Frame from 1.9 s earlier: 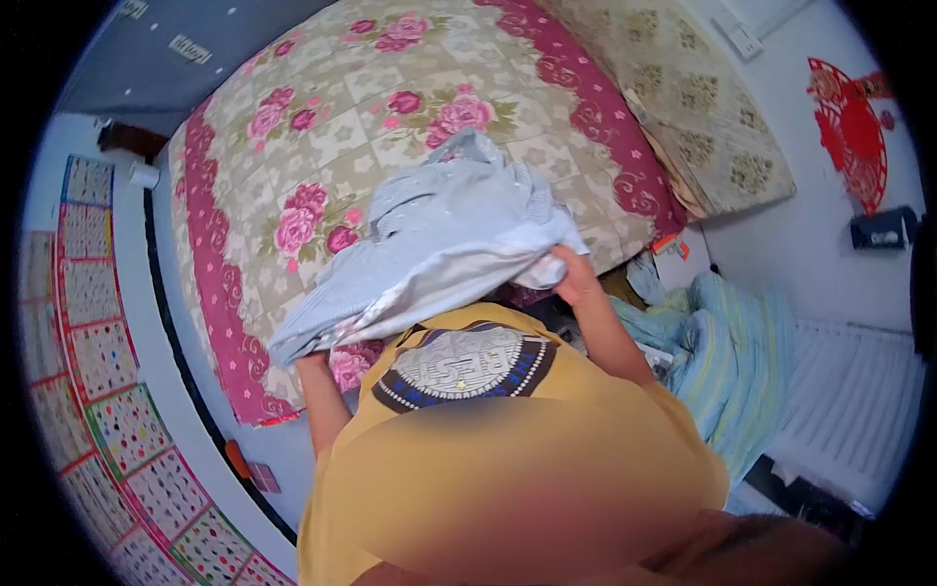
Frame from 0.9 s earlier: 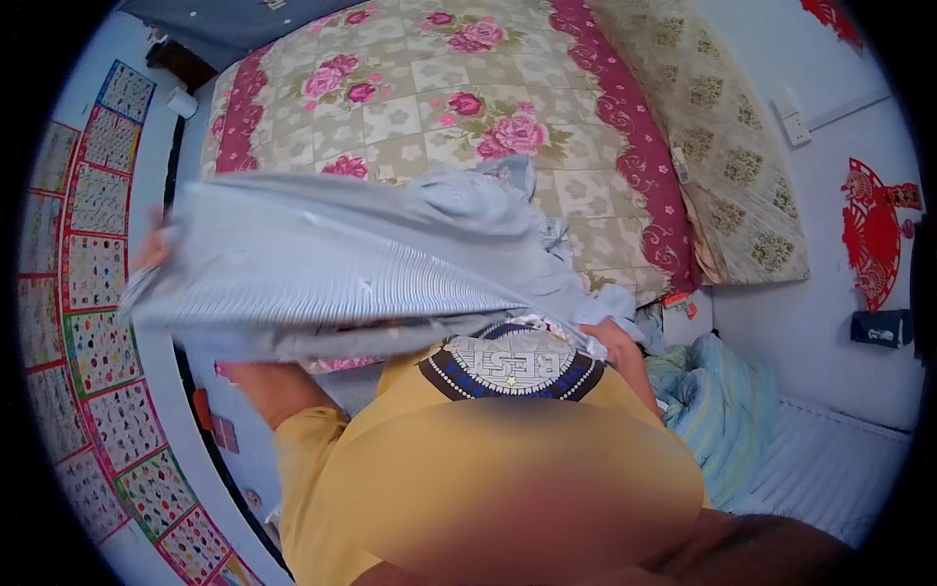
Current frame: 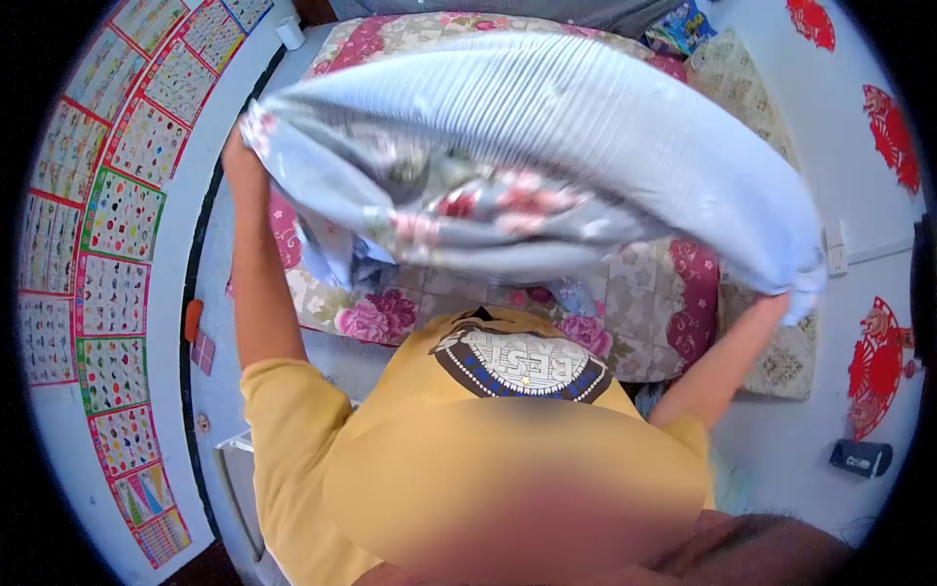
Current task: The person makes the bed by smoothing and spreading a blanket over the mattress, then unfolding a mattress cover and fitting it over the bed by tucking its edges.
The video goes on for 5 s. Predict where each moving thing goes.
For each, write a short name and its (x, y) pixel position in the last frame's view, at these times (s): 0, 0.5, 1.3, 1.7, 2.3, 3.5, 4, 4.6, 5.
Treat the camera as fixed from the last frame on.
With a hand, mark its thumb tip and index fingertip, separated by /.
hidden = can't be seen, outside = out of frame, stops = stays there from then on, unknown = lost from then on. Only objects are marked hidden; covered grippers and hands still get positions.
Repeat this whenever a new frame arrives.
pale blue striped mattress cover with floral trim: (527, 146) (451, 235) (439, 248) (444, 233) (482, 252) (492, 249) outside outside (433, 54)
left hand: (251, 132)/(253, 123) (290, 294)/(309, 281) (281, 286)/(287, 273) (216, 257)/(242, 230) (278, 265)/(299, 264) (347, 326)/(347, 336) unknown
right hand: (796, 269)/(790, 261) (638, 297)/(631, 289) (609, 360)/(613, 358) (683, 326)/(677, 314) (613, 405)/(617, 405) (600, 346)/(585, 346) unknown

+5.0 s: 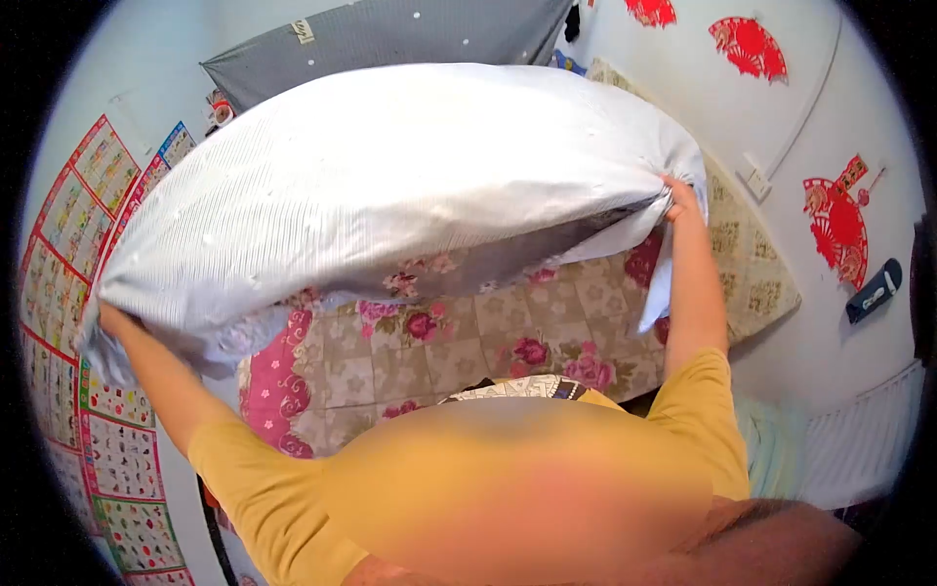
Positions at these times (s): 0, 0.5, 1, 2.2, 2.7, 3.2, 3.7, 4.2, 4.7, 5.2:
pale blue striped mattress cover with floral trim: (417, 168) (456, 256) (489, 258) (610, 262) (605, 255) (650, 291) (627, 309) (610, 282) (470, 314) (470, 314)
left hand: (101, 289)/(109, 282) (185, 411)/(187, 411) (253, 409)/(244, 412) (650, 298)/(657, 297) (633, 320)/(631, 317) (679, 265)/(676, 263) (689, 294)/(695, 285) (647, 298)/(653, 291) (550, 356)/(554, 348) (402, 410)/(401, 402)
right hand: (660, 174)/(654, 173) (635, 286)/(630, 287) (641, 314)/(638, 317) (651, 344)/(650, 341) (638, 379)/(632, 382) (714, 354)/(714, 356) (701, 346)/(710, 340) (690, 346)/(700, 342) (583, 410)/(582, 415) (554, 422)/(553, 424)

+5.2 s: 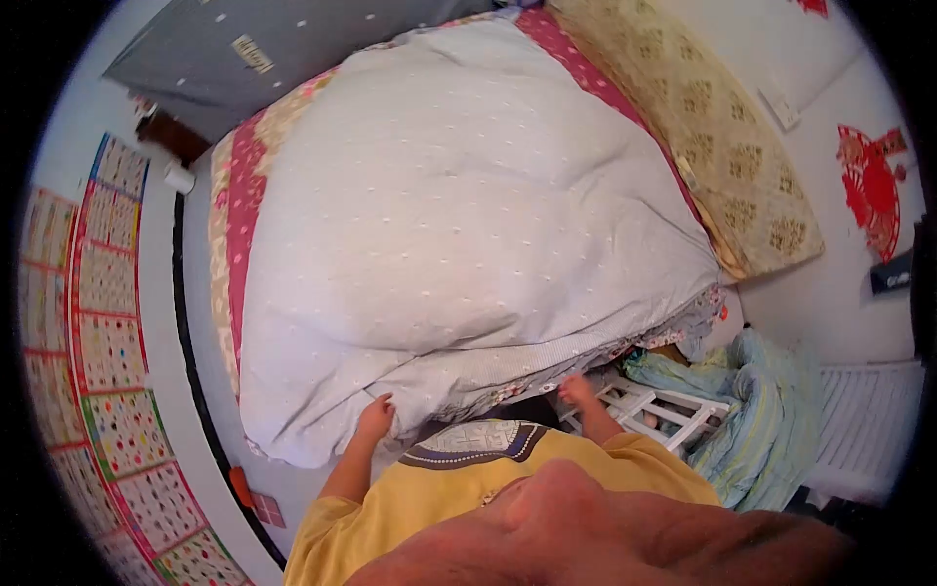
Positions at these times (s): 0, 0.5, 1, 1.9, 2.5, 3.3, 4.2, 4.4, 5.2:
pale blue striped mattress cover with floral trim: (454, 242) (454, 242) (454, 242) (454, 242) (268, 348) (297, 345) (301, 332) (285, 333) (250, 366)
left hand: (394, 409)/(391, 398) (375, 498)/(368, 491) (340, 503)/(337, 498) (247, 504)/(247, 497) (203, 504)/(203, 497) (179, 450)/(182, 445) (193, 406)/(199, 405) (194, 397)/(201, 398) (232, 405)/(238, 410)
right hand: (561, 383)/(560, 384) (505, 348)/(504, 346) (436, 373)/(437, 372) (321, 426)/(327, 423) (250, 461)/(254, 456) (244, 434)/(255, 434) (262, 439)/(263, 438) (253, 437)/(254, 437) (197, 436)/(202, 432)

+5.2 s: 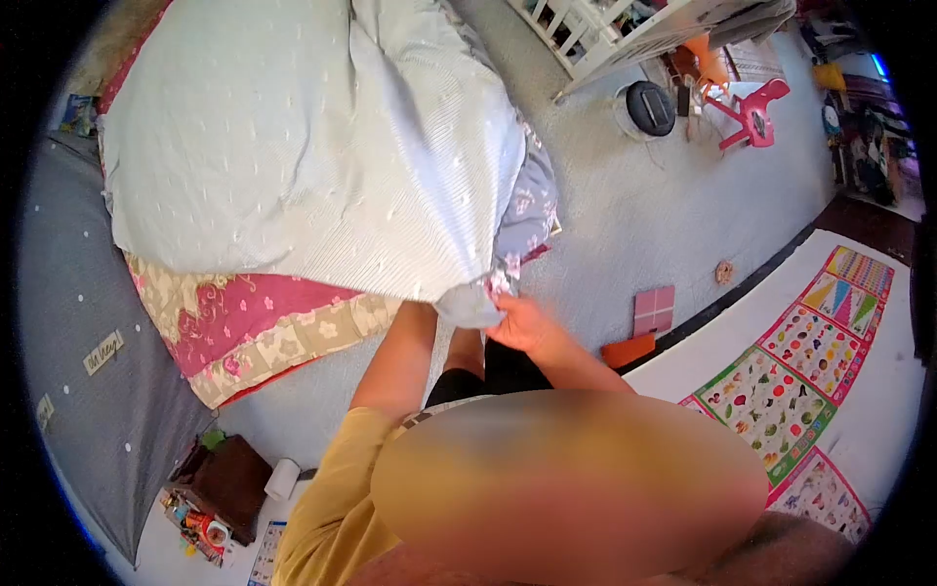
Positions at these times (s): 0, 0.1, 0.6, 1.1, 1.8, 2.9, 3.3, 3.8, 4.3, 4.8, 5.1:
pale blue striped mattress cover with floral trim: (315, 139) (317, 137) (292, 127) (311, 132) (185, 233) (154, 271) (159, 315) (132, 372) (120, 379) (101, 392) (111, 367)
left hand: (443, 254)/(454, 247) (407, 229)/(418, 218) (230, 298)/(238, 263) (279, 375)/(284, 358) (273, 400)/(279, 385) (192, 375)/(190, 338) (167, 466)/(161, 446) (174, 461)/(173, 457) (185, 439)/(186, 434) (164, 386)/(169, 385) (122, 386)/(122, 378)
right hand: (495, 295)/(483, 283) (506, 298)/(496, 284) (494, 187)/(471, 183) (555, 275)/(567, 257) (336, 405)/(325, 403) (260, 424)/(258, 404) (272, 394)/(272, 387) (202, 456)/(213, 449) (167, 445)/(171, 444) (157, 466)/(158, 443) (175, 454)/(180, 440)

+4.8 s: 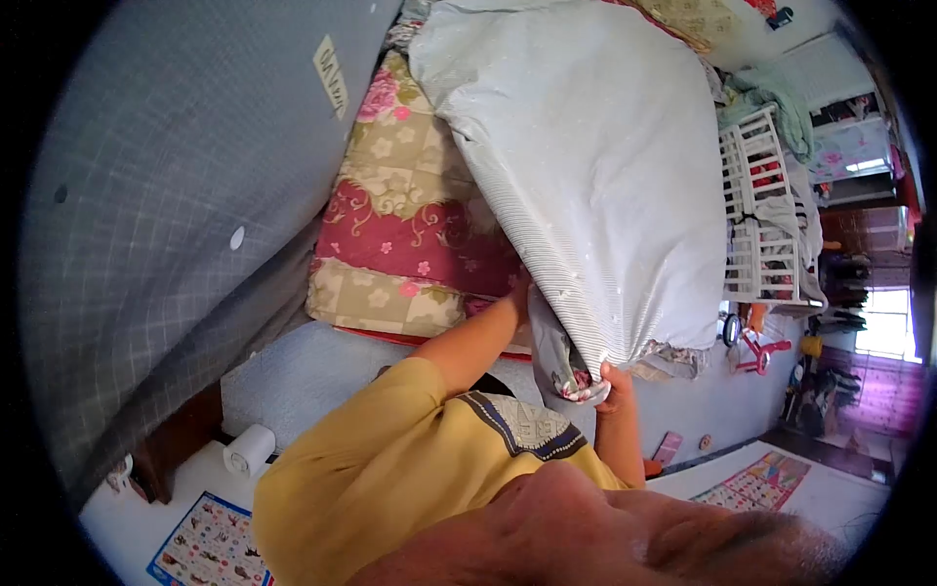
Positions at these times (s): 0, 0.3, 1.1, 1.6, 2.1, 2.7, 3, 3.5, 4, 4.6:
pale blue striped mattress cover with floral trim: (600, 168) (595, 175) (529, 150) (493, 186) (494, 189) (506, 132) (554, 181) (554, 181) (531, 31) (529, 30)
gray checked curtain with white dots: (190, 212) (190, 212) (93, 208) (131, 114) (198, 69) (252, 14) outside stops
left hand: (558, 273)/(572, 280) (432, 169)/(443, 165) (223, 206)/(210, 172) (105, 144)/(88, 122) (154, 101)/(141, 80) (227, 132)/(225, 119) (323, 83)/(326, 82) (388, 1)/(390, 3) outside outside
right hand: (604, 367)/(590, 335) (577, 368)/(564, 353) (330, 295)/(338, 286) (339, 306)/(349, 306) (350, 307)/(358, 306) (381, 185)/(385, 189) (409, 102)/(412, 106) (418, 83)/(421, 89) (444, 27)/(458, 27) (466, 29)/(469, 31)

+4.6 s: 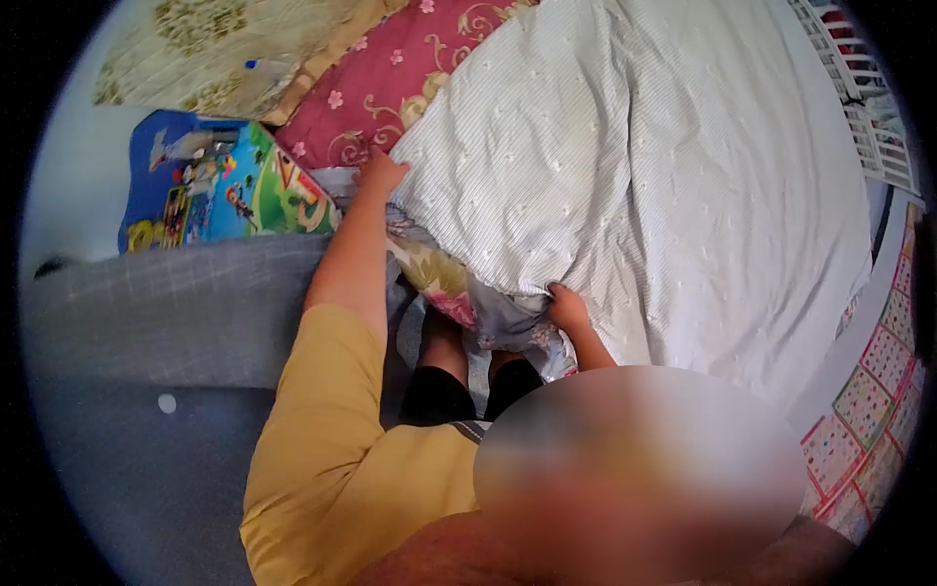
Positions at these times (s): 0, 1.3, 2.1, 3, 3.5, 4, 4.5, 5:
pale blue striped mattress cover with floral trim: (644, 183) (548, 41) (529, 42) (564, 107) (536, 171) (530, 210) (517, 206) (512, 222)
gray checked curtain with white dots: (168, 396) (168, 396) (168, 396) (168, 396) (168, 396) (168, 396) (332, 315) (323, 347)
left hand: (401, 166)/(375, 156) (260, 167)/(268, 163) (237, 155)/(239, 156) (305, 138)/(300, 133) (320, 128)/(321, 133) (328, 124)/(326, 127) (336, 153)/(335, 158) (342, 147)/(335, 150)
right hand: (554, 300)/(554, 291) (423, 5)/outside outside (363, 64)/(372, 47) (408, 256)/(413, 241) (380, 234)/(381, 224) (371, 234)/(368, 218) (327, 317)/(324, 324)

